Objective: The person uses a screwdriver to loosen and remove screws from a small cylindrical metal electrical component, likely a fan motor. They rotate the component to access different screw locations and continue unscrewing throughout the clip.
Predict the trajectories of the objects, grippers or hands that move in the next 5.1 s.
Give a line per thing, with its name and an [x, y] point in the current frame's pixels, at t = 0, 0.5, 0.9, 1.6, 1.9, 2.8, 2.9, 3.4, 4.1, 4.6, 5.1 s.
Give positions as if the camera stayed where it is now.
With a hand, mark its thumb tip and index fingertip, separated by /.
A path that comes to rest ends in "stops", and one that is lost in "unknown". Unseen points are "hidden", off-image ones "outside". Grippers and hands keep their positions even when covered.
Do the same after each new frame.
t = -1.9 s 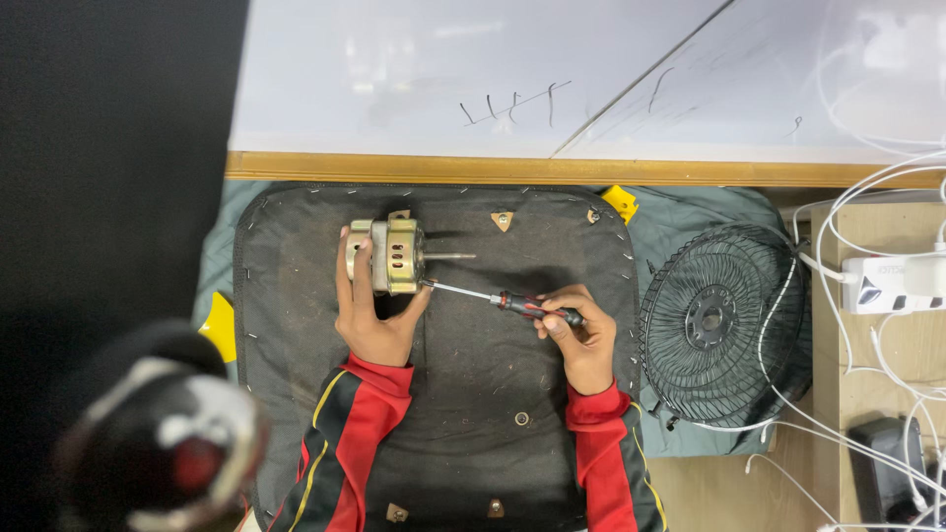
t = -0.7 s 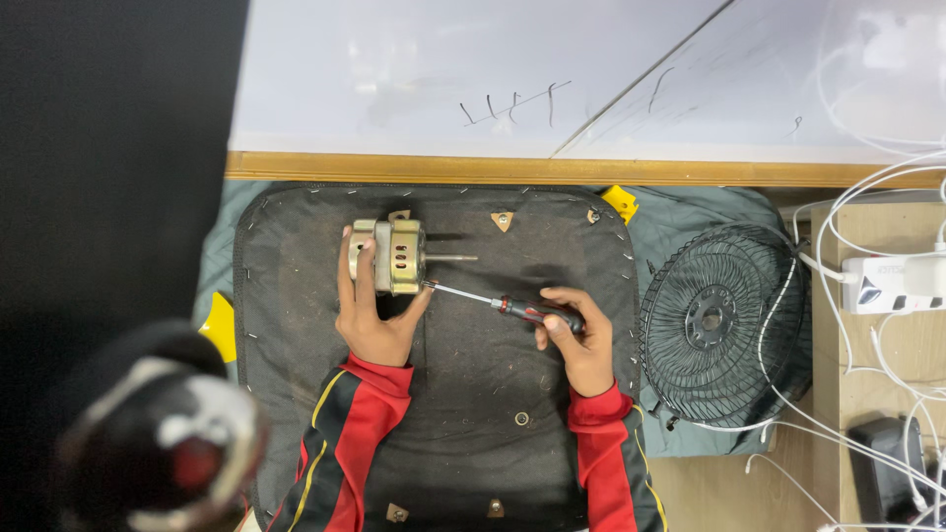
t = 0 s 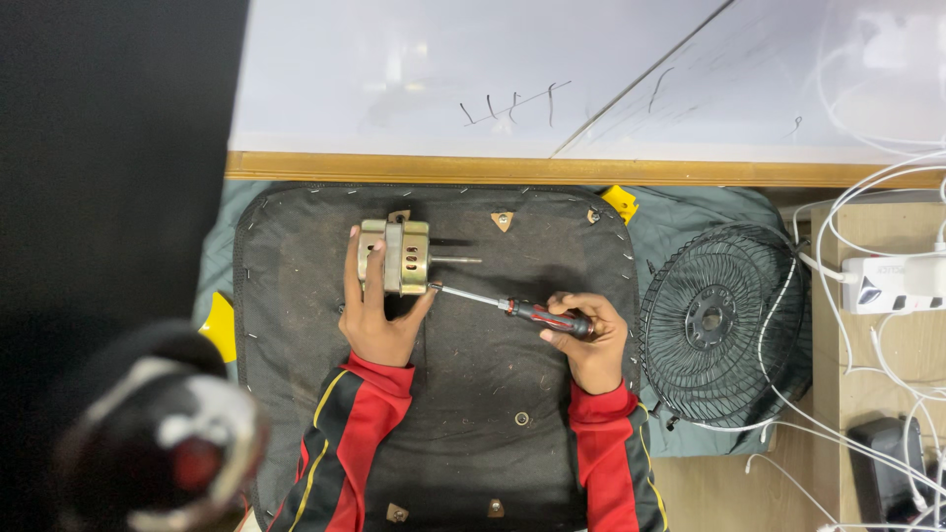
left hand: [437, 284]/[379, 242] [433, 279]/[366, 236] stops
right hand: [539, 332]/[562, 297] [531, 339]/[549, 313] [539, 327]/[541, 309] [530, 337]/[548, 311] [545, 327]/[541, 307] [556, 321]/[553, 310] [561, 325]/[559, 312] [553, 325]/[549, 313] [551, 325]/[549, 311] [537, 341]/[545, 303] [531, 342]/[546, 310]

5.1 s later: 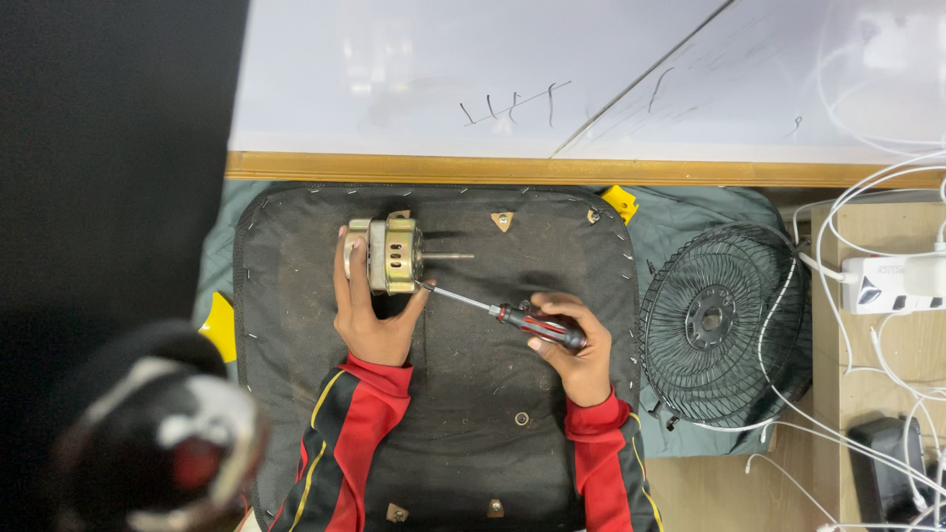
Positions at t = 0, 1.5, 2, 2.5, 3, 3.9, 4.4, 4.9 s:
red and black screwdriver: [506, 313] [506, 312] [510, 300] [512, 289] [506, 293] stops
right hand: [530, 341]/[544, 310] [548, 336]/[552, 312] [564, 306]/[556, 286] [560, 312]/[566, 279] [562, 314]/[562, 276] [541, 315]/[561, 278] [535, 320]/[554, 284] [537, 321]/[552, 287]

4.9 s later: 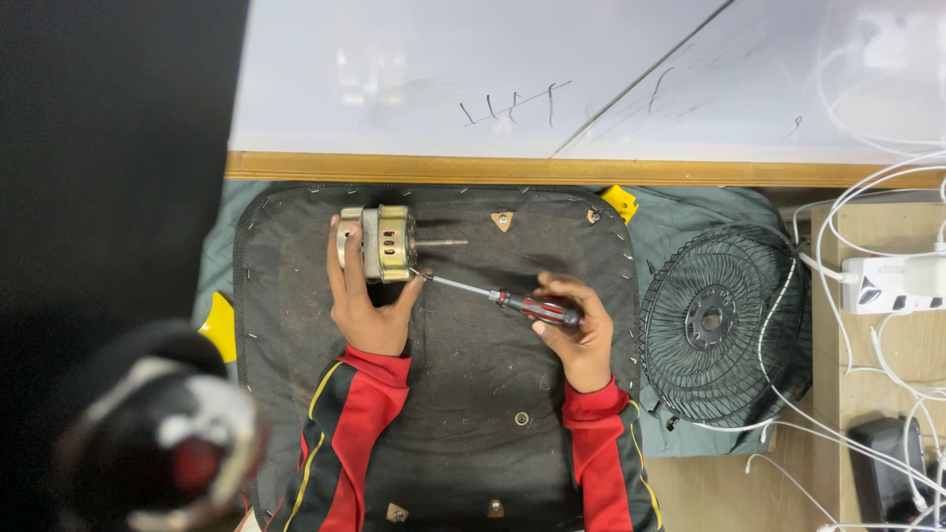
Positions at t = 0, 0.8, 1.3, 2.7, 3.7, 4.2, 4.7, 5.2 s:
cylindrical metal fan motor: [377, 244] [375, 243] [376, 242] [388, 251] [396, 274] [420, 291] stops
red and black screwdriver: [504, 297] [502, 302] [502, 297] [518, 269] stops
long metal screw: [415, 272] [415, 272] [414, 272] [428, 278] [477, 314] [457, 323] [440, 322] hidden
left hand: [427, 273]/[356, 226] [426, 274]/[352, 226] [424, 274]/[351, 225] [438, 280]/[371, 235] [440, 298]/[382, 258] [455, 318]/[410, 279] [445, 322]/[410, 281] [442, 318]/[367, 280]
right hand: [537, 321]/[552, 286] [543, 315]/[546, 288] [546, 307]/[543, 285] [494, 309]/[491, 299] [481, 320]/[483, 310] [468, 330]/[470, 313] [443, 332]/[445, 315] [438, 328]/[444, 314]

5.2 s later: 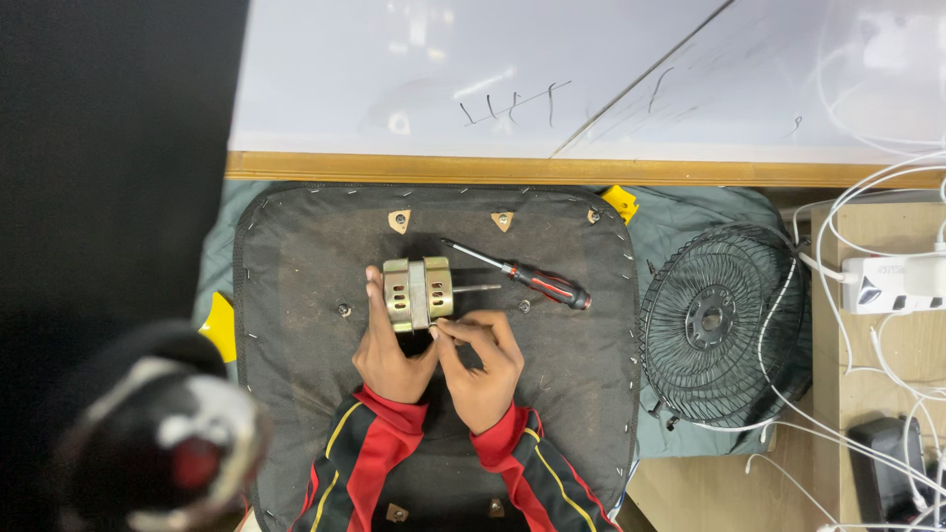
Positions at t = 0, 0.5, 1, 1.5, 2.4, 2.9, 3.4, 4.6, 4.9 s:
cylindrical metal fan motor: [418, 293] [418, 293] [409, 301] [408, 322] [410, 291] [414, 288] [414, 288] [410, 279] [409, 279]
red and black screwdriver: [517, 270] [517, 270] [517, 270] [517, 270] [525, 318] [507, 334] stops
left hand: [440, 320]/[365, 282] [448, 323]/[377, 284] [421, 350]/[401, 304] [432, 341]/[427, 295] [448, 302]/[420, 267] [448, 298]/[426, 262] [446, 298]/[426, 262] [443, 289]/[403, 255] [444, 288]/[405, 254]
right hand: [436, 331]/[442, 316] [408, 342]/[435, 316] [419, 334]/[439, 308] [437, 336]/[435, 306] [555, 345]/[545, 315] [533, 359]/[526, 327] [536, 362]/[531, 331] [536, 367]/[532, 339] [529, 365]/[530, 335]

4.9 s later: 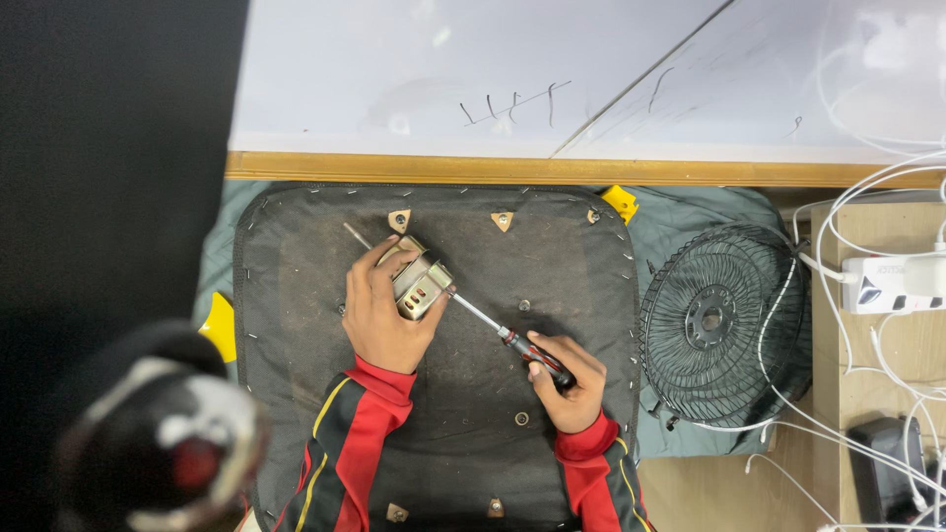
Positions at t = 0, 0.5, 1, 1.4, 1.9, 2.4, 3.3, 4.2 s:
long metal screw: hidden hidden hidden hidden hidden hidden [391, 233] [452, 353]
left hand: [448, 287]/[409, 252] [449, 284]/[411, 252] [450, 285]/[410, 251] [448, 286]/[412, 250] [441, 309]/[412, 248] [398, 259]/[406, 246] [377, 214]/[381, 215] [456, 354]/[438, 351]

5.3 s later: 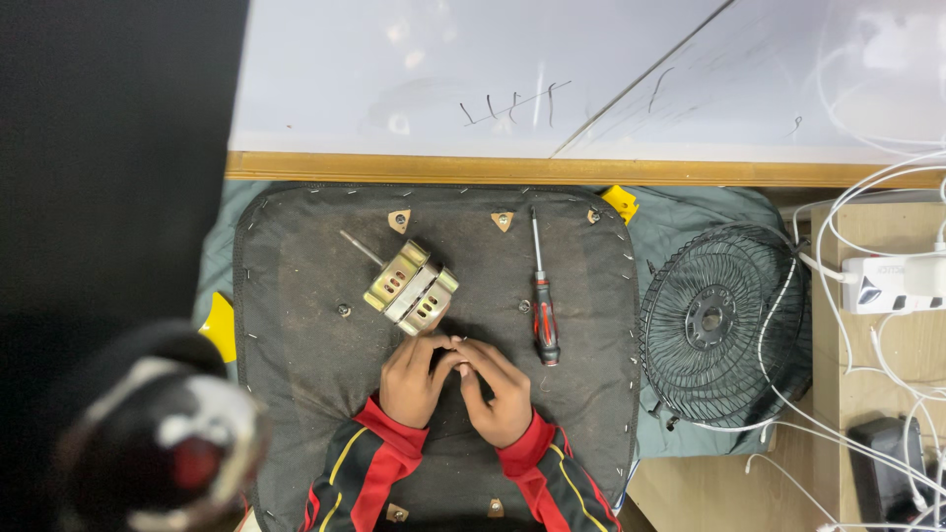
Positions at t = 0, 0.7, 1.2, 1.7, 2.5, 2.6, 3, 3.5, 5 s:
cylindrical metal fan motor: [411, 288] [411, 288] [423, 308] [431, 306] [427, 299] stops
long metal screw: hidden [472, 341] [472, 345] [474, 348] [454, 345] [454, 343] [451, 341] [449, 340] [472, 312]
left hand: [461, 351]/[446, 342] [442, 310]/[345, 260] [447, 341]/[393, 270] [453, 336]/[399, 267] [451, 330]/[396, 261] [450, 329]/[395, 260] [452, 329]/[395, 260] [452, 328]/[394, 262] [440, 327]/[390, 268]
right hand: [466, 366]/[458, 339] [466, 351]/[466, 335] [484, 353]/[478, 342] [480, 356]/[478, 344] [463, 349]/[461, 339] [464, 347]/[462, 337] [452, 335]/[454, 327] [449, 330]/[453, 320] [478, 319]/[486, 310]

